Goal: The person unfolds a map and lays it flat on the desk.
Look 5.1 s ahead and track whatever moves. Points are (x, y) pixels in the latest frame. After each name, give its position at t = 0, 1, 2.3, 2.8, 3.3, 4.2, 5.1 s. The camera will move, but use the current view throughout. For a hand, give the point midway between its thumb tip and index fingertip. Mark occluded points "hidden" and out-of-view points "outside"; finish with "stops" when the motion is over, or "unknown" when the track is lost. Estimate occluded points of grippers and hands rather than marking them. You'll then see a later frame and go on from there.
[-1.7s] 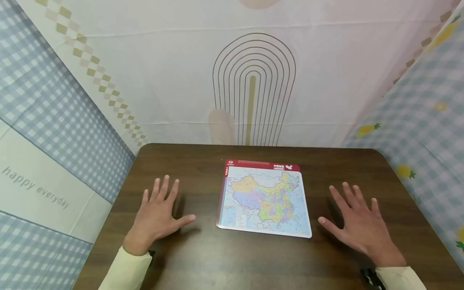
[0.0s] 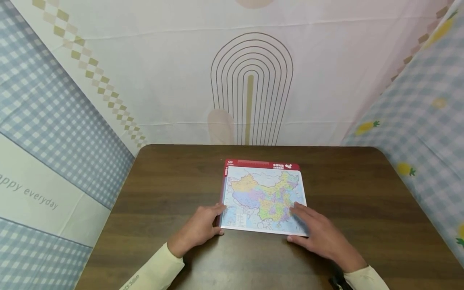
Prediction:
left hand: (228, 219) (228, 217) (231, 223) (234, 231) (240, 239) (217, 178) (221, 179)
right hand: (289, 224) (297, 223) (300, 215) (304, 209) (305, 204) (248, 231) (239, 235)

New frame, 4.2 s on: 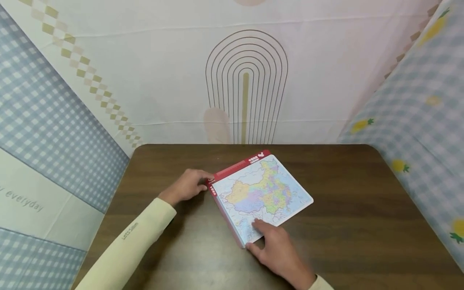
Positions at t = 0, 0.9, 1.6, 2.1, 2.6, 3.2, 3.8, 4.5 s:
folded map of China with red border: (260, 193) (260, 193) (256, 193) (251, 191) stops
left hand: (213, 183) (217, 183) (212, 196) (212, 210) (215, 220) stops
right hand: (251, 233) (243, 239) (254, 237) (264, 229) (271, 224) (273, 222) (256, 221) (232, 220)

